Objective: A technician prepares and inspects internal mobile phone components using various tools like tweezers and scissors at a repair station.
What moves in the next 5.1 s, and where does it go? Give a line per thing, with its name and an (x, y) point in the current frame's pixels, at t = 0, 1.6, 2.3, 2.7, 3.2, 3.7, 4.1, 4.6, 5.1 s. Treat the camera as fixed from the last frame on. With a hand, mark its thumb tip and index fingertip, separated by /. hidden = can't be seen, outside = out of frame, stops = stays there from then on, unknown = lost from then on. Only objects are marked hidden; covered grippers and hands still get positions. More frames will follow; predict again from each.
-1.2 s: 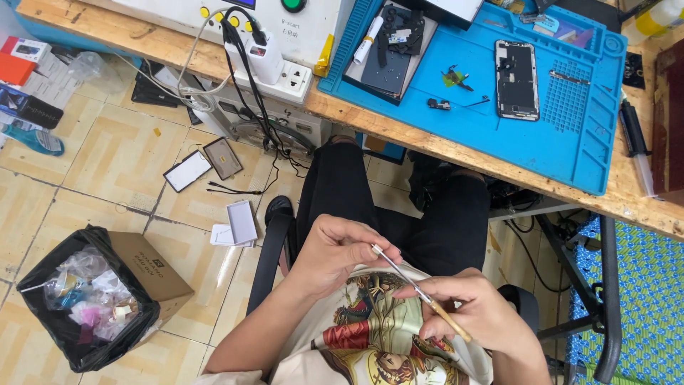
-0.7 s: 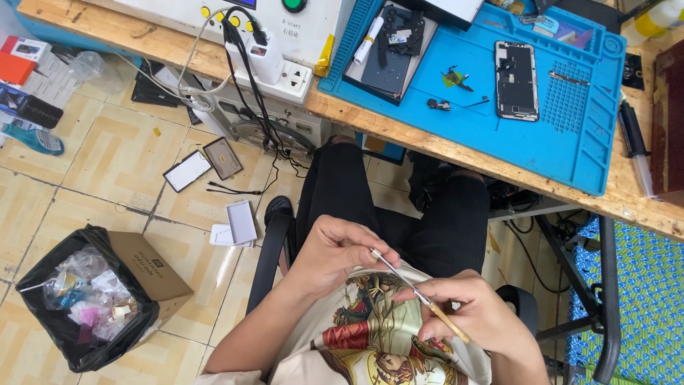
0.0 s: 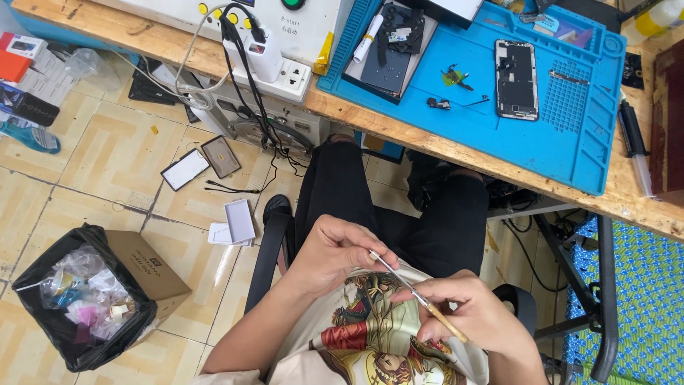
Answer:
gold-handled scissors: (420, 298) outside hidden hidden hidden hidden hidden hidden hidden
metal tweezers with amber-taped end: hidden hidden hidden hidden hidden hidden (538, 216) (625, 171) (584, 153)
left hand: (373, 258)/(384, 250) (358, 208)/(357, 185) (411, 198)/(416, 181) (460, 161)/(460, 131) (522, 161)/(520, 146) (533, 139)/(527, 113) (486, 117)/(488, 106) (489, 112)/(475, 103) (496, 111)/(481, 99)
right hand: (414, 337)/(394, 300) outside unknown

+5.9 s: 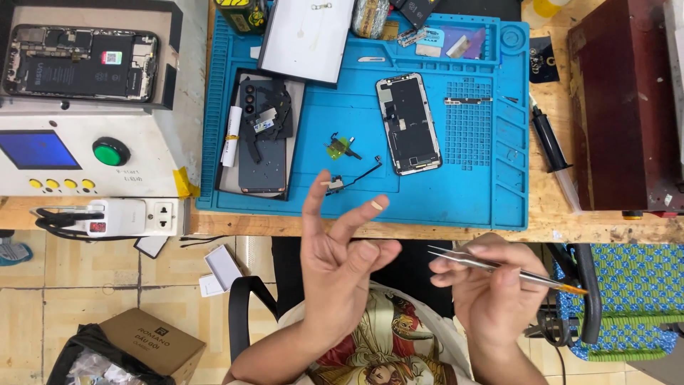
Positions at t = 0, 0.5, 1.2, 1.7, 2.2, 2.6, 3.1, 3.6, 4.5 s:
metal tweezers with amber-taped end: (509, 271) (485, 270) (465, 268) (466, 235) (394, 203) (386, 237) (385, 249) (408, 171) (407, 157)
left hand: (367, 246)/(320, 181) (361, 251)/(344, 193) (357, 254)/(331, 200) (309, 270)/(302, 236) (192, 289)/(190, 273) (287, 254)/(278, 218) (292, 265)/(277, 233) (189, 288)/(190, 282) (190, 382)/outside
right hand: (502, 274)/(474, 253) (489, 269)/(461, 247) (462, 265)/(439, 246) (462, 226)/(430, 223) (384, 192)/(374, 196) (388, 231)/(366, 228) (383, 245)/(363, 238) (381, 158)/(368, 194) (382, 150)/(369, 183)

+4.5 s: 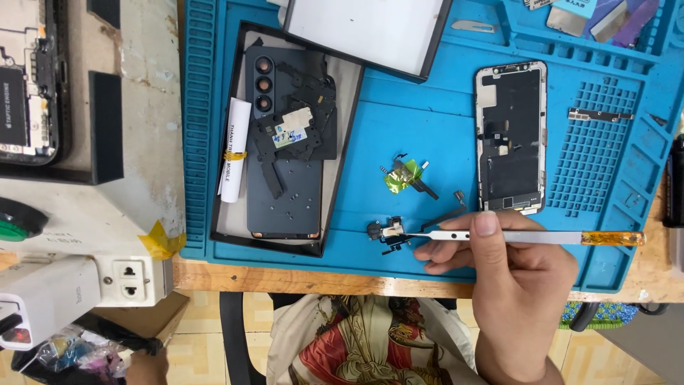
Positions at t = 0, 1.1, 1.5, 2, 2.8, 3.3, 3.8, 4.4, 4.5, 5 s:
metal tweezers with amber-taped end: (524, 236) (538, 245) (574, 275) (597, 325) (575, 365) (551, 358) (522, 340) stops
black earpiece speaker flex cable: (402, 232) (410, 233) (407, 238) (412, 241) (435, 270) (434, 262) stops
left hand: (177, 355)/(163, 359) (404, 281)/(411, 239) (410, 293)/(415, 248) (414, 251)/(407, 238) (452, 306)/(451, 291) (433, 297)/(450, 276) (423, 287)/(443, 266) stops
right hand: (483, 215)/(444, 248) (488, 224)/(446, 256) (541, 253)/(482, 256) (584, 312)/(540, 282) (520, 344)/(521, 316) (503, 324)/(503, 301) (472, 308)/(473, 287) (469, 305)/(475, 283) stops

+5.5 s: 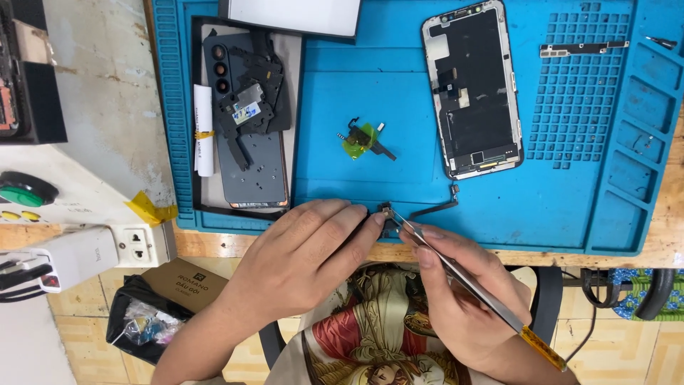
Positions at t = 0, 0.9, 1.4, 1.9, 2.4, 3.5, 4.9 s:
metal tweezers with amber-taped end: (474, 288) (453, 295) (452, 292) (478, 286) (479, 287) (467, 283) (472, 282)
black earpiece speaker flex cable: (394, 221) (387, 223) (388, 220) (392, 218) (393, 219) (381, 216) (394, 214)
left hand: (371, 241)/(379, 215) (361, 242)/(372, 215) (361, 240)/(371, 214) (364, 239)/(379, 214) (362, 239)/(375, 215) (351, 236)/(364, 214) (366, 229)/(378, 209)
right hand: (420, 254)/(426, 235) (404, 266)/(397, 238) (406, 261)/(399, 244) (430, 256)/(435, 231) (430, 253)/(433, 231) (422, 251)/(426, 229) (423, 250)/(427, 229)

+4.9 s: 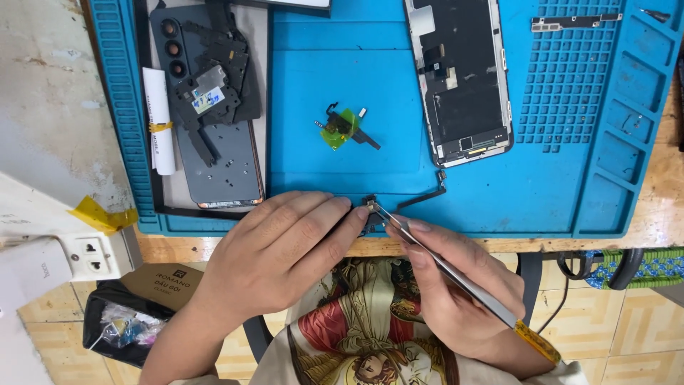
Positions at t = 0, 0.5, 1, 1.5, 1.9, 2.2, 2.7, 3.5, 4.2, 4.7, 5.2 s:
metal tweezers with amber-taped end: (465, 282) (464, 282) (463, 284) (446, 289) (437, 293) (441, 283) (453, 273) stops
black earpiece speaker flex cable: (381, 214) (379, 214) (379, 215) (381, 212) (386, 203) (386, 204) (384, 207) (372, 206) (367, 208) stops
left hand: (351, 231)/(363, 209) (350, 233)/(362, 209) (350, 234)/(362, 211) (353, 229)/(365, 205) (360, 228)/(369, 201) (365, 218)/(368, 198) (372, 220)/(372, 202) (348, 225)/(355, 202) stops
right hand: (413, 250)/(416, 228) (413, 250)/(413, 229) (407, 250)/(409, 225) (397, 256)/(399, 236) (391, 275)/(398, 239) (404, 282)/(406, 234) (422, 267)/(415, 233) (414, 256)/(413, 229) (408, 255)/(413, 227) stops

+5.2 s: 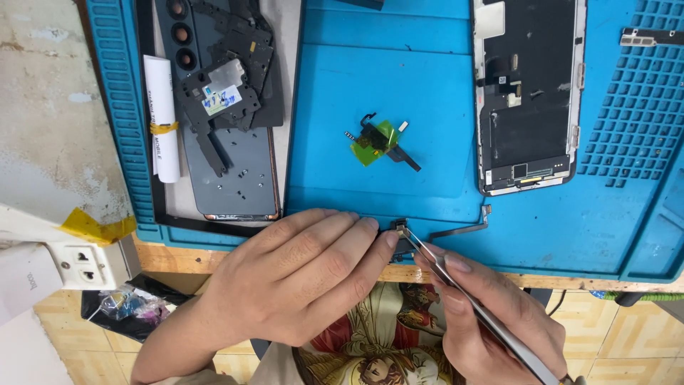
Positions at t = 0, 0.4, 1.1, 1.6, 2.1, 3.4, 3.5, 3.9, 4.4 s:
metal tweezers with amber-taped end: (492, 321) (493, 322) (493, 329) (495, 327) (470, 349) (432, 278) stops
black earpiece speaker flex cable: (407, 242) (409, 243) (411, 246) (414, 244) (422, 243) (432, 239) stops
left hand: (380, 262)/(390, 236) (377, 265)/(391, 238) (384, 268)/(393, 240) (383, 266)/(396, 239) (389, 266)/(401, 234) (407, 252)/(414, 230) stops
right hand: (444, 294)/(446, 259) (441, 295)/(450, 259) (444, 297)/(444, 263) (444, 296)/(447, 260) (417, 308)/(429, 282) (424, 321)/(437, 282) (426, 317)/(436, 281) (423, 310)/(435, 280) (427, 307)/(432, 280)

